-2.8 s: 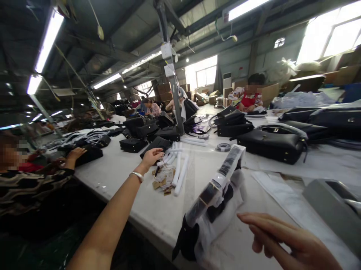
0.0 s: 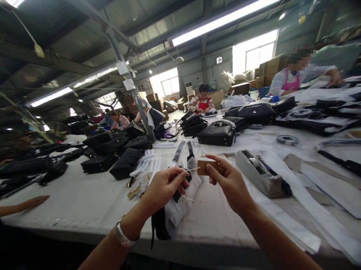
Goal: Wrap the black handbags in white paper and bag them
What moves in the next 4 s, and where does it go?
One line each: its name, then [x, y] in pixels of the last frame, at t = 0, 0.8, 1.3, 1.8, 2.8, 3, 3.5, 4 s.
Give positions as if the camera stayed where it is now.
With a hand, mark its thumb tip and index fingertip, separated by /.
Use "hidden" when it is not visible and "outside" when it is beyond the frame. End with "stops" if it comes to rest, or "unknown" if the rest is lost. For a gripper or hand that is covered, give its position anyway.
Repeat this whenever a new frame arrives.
brown and white hang tag: [206, 167] [206, 177] [205, 175] [203, 182] [199, 187] [199, 188] [214, 183] [186, 188]
left hand: [189, 175]/[190, 178] [195, 185]/[195, 179] [193, 184]/[195, 183] [176, 167]/[180, 169] [191, 166]/[193, 163] [190, 167]/[191, 164] [184, 164]/[186, 164] [194, 173]/[196, 179]
right hand: [207, 166]/[206, 156] [210, 174]/[206, 167] [211, 179]/[203, 166] [209, 175]/[213, 193] [191, 192]/[195, 173] [202, 191]/[194, 174] [207, 182]/[203, 185] [196, 194]/[199, 166]

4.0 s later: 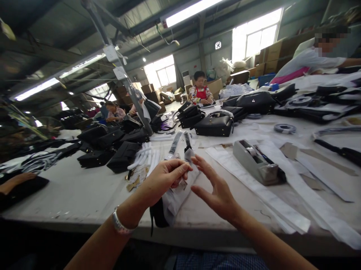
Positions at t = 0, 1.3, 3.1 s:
brown and white hang tag: [182, 180] [164, 185] [147, 196]
black handbag wrapped in white paper: [174, 195] [164, 190] [155, 201]
left hand: [190, 165]/[192, 171] [159, 184]/[162, 185] [152, 195]/[151, 189]
right hand: [193, 186]/[196, 158] [167, 186]/[163, 184] [156, 189]/[153, 173]

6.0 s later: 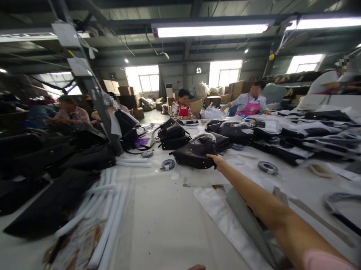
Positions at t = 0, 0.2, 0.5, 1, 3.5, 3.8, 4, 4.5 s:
black handbag with gold clasp: [195, 155] [189, 167] outside outside hidden outside outside outside
white wrapping paper sheet: hidden hidden hidden hidden [207, 178] [205, 175] [196, 182] hidden
right hand: [209, 152]/[208, 153] [208, 164]/[208, 168] [211, 241]/[207, 240] outside [209, 182]/[208, 175] [211, 179]/[211, 176] [195, 195]/[191, 190] unknown

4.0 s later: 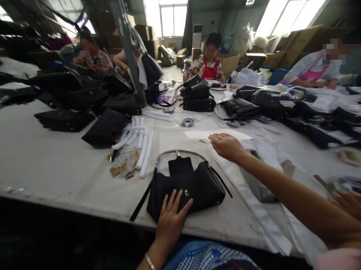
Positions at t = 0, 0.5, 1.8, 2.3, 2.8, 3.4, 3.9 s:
black handbag with gold clasp: [185, 191] [184, 191] [185, 193] [186, 193] [186, 193] [186, 186] [183, 181]
white wrapping paper sheet: [217, 136] hidden [187, 187] [187, 188] [188, 188] [186, 182] [183, 178]
left hand: [184, 211]/[193, 200] [185, 215]/[190, 203] [184, 200]/[183, 185] [184, 200]/[183, 185] [186, 210]/[186, 191] [168, 200]/[174, 191] [180, 181]/[174, 174]

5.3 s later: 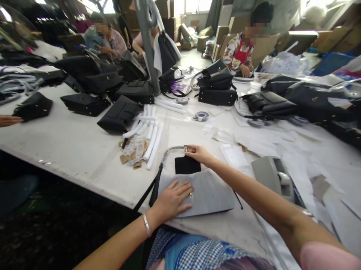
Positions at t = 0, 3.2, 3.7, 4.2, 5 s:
white wrapping paper sheet: [195, 194] hidden [188, 188] [188, 192] [191, 186]
white rectangular foam pad: hidden hidden [254, 141] [254, 123] [188, 197]
right hand: [186, 152]/[185, 149] [193, 189]/[195, 190] [252, 137]/[253, 132] [259, 123]/[260, 120] [192, 209]/[190, 199]

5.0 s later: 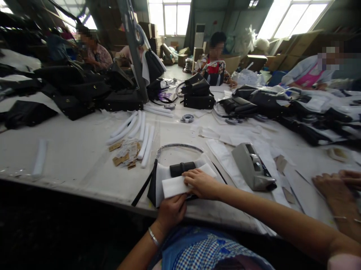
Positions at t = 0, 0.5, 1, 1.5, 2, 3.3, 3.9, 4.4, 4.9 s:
white wrapping paper sheet: [185, 181] [185, 179] [183, 181] [185, 182] hidden [181, 177] [179, 179] [178, 181] [175, 181]
left hand: [184, 202]/[190, 192] [185, 200]/[191, 190] [190, 197]/[194, 182] [187, 192]/[195, 183] unknown
right hand: [188, 193]/[185, 185] [189, 191]/[182, 187] [192, 177]/[186, 178] [163, 147]/[153, 147] [152, 142]/[148, 144] [197, 206]/[191, 201] [212, 185]/[204, 181] [219, 189]/[215, 178] [219, 190]/[212, 185]

